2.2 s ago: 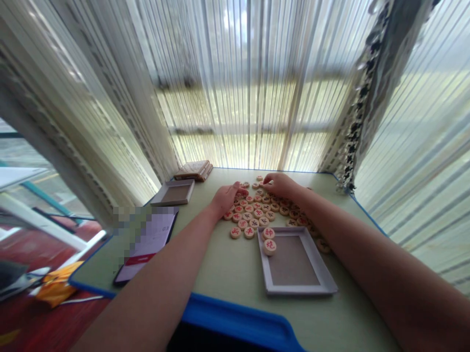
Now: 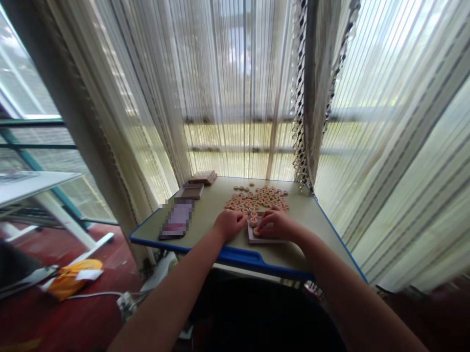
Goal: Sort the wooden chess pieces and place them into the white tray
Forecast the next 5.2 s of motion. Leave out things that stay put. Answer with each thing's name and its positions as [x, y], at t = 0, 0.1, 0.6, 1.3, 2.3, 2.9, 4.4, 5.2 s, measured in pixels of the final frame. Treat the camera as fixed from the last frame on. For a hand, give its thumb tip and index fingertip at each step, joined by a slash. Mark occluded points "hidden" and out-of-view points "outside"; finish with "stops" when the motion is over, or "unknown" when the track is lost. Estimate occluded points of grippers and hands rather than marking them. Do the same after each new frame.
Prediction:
left hand: [248, 217]/[242, 226] [248, 217]/[242, 227] [250, 219]/[244, 225] [250, 218]/[244, 226] [249, 212]/[245, 222] [249, 211]/[244, 222] [254, 188]/[254, 189] [247, 184]/[245, 192]
right hand: [258, 234]/[259, 231] [257, 234]/[258, 232] [255, 233]/[254, 231] [264, 226]/[255, 226] [261, 221]/[257, 221] [260, 221]/[255, 218] [283, 205]/[280, 202] [286, 206]/[284, 204]

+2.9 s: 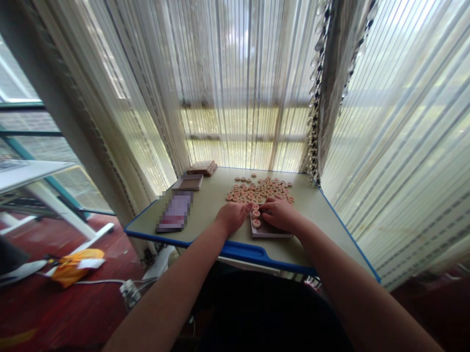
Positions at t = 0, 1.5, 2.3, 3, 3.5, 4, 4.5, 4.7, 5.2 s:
left hand: [252, 204]/[246, 215] [257, 179]/[257, 181] [250, 175]/[247, 184] [249, 187]/[257, 185] [249, 186]/[253, 185] [246, 185]/[245, 186] [240, 186]/[245, 186] [235, 183]/[240, 182] [244, 186]/[245, 183]
right hand: [263, 214]/[258, 211] [287, 198]/[284, 194] [290, 199]/[288, 197] [286, 200]/[287, 201] [288, 197]/[290, 203] [288, 200]/[290, 198] [287, 200]/[287, 197] [281, 199]/[279, 193] [278, 205]/[274, 201]

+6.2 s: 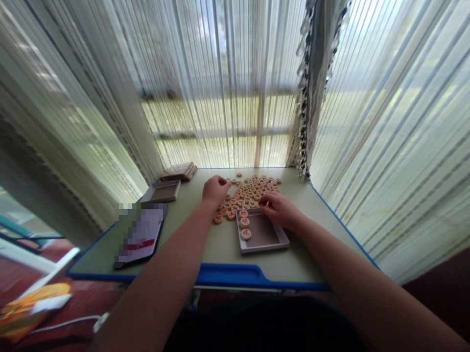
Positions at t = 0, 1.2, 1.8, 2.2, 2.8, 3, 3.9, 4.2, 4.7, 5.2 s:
left hand: [231, 184]/[226, 184] [232, 180]/[233, 180] [242, 180]/[239, 178] [241, 180]/[238, 179] [239, 179]/[238, 177] [239, 178]/[238, 177] [238, 180]/[237, 178] [241, 181]/[239, 177] [260, 191]/[258, 185] [256, 183]/[253, 178]
right hand: [264, 207]/[259, 208] [266, 203]/[259, 204] [265, 202]/[260, 203] [258, 221]/[257, 222] [254, 220]/[252, 221] [255, 221]/[249, 219] [256, 216]/[249, 211] [258, 210]/[254, 212] [260, 195]/[260, 189] [270, 192]/[272, 190]

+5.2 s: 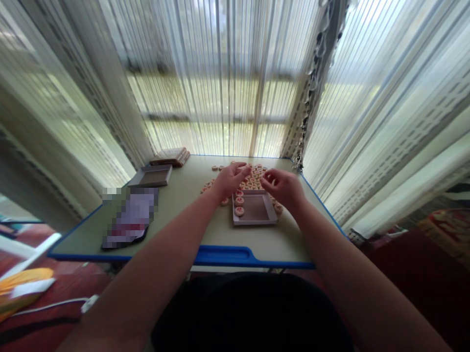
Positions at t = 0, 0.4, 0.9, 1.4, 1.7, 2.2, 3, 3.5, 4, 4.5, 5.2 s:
left hand: [251, 170]/[248, 165] [227, 161]/[231, 166] [223, 179]/[228, 178] [232, 185]/[233, 183] [235, 187]/[234, 184] [234, 188]/[234, 184] [228, 179]/[229, 178] unknown
right hand: [264, 179]/[266, 179] [279, 186]/[281, 187] [269, 187]/[267, 186] [269, 188]/[268, 188] [269, 189]/[268, 189] [272, 188]/[270, 188] [271, 187]/[266, 188] [271, 187]/[263, 187] [274, 184]/[263, 183] [268, 184]/[262, 184] [266, 182]/[265, 190]

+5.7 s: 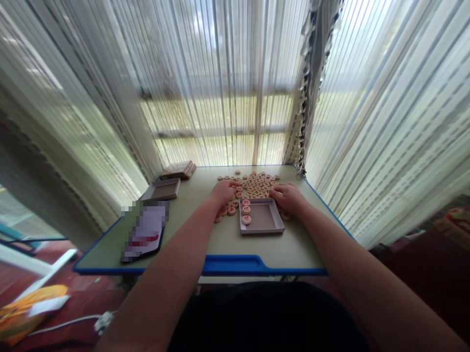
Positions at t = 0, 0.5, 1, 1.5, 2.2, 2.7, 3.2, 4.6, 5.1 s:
left hand: [232, 191]/[239, 186] [230, 190]/[238, 186] [235, 191]/[241, 191] [236, 193]/[245, 191] [235, 190]/[241, 186] [224, 210]/[230, 206] [234, 212]/[231, 205] [224, 216]/[219, 213] [229, 202]/[223, 203]
right hand: [270, 190]/[270, 197] [269, 192]/[270, 198] [284, 191]/[272, 186] [278, 191]/[269, 187] [281, 191]/[272, 187] [278, 192]/[271, 193] [277, 192]/[271, 193] [273, 194]/[270, 195] [283, 191]/[278, 189]

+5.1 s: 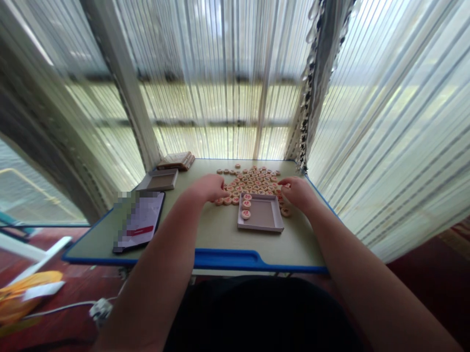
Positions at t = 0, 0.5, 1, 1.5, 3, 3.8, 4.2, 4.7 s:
left hand: [228, 197]/[221, 197] [231, 209]/[230, 186] [223, 200]/[220, 181] [210, 186]/[213, 179] [242, 183]/[241, 187] [230, 179]/[234, 167] [233, 182]/[240, 177] [240, 183]/[241, 185]
right hand: [284, 187]/[278, 185] [281, 189]/[277, 187] [282, 188]/[276, 187] [279, 189]/[276, 186] [273, 180]/[272, 181] [268, 181]/[266, 178] stops

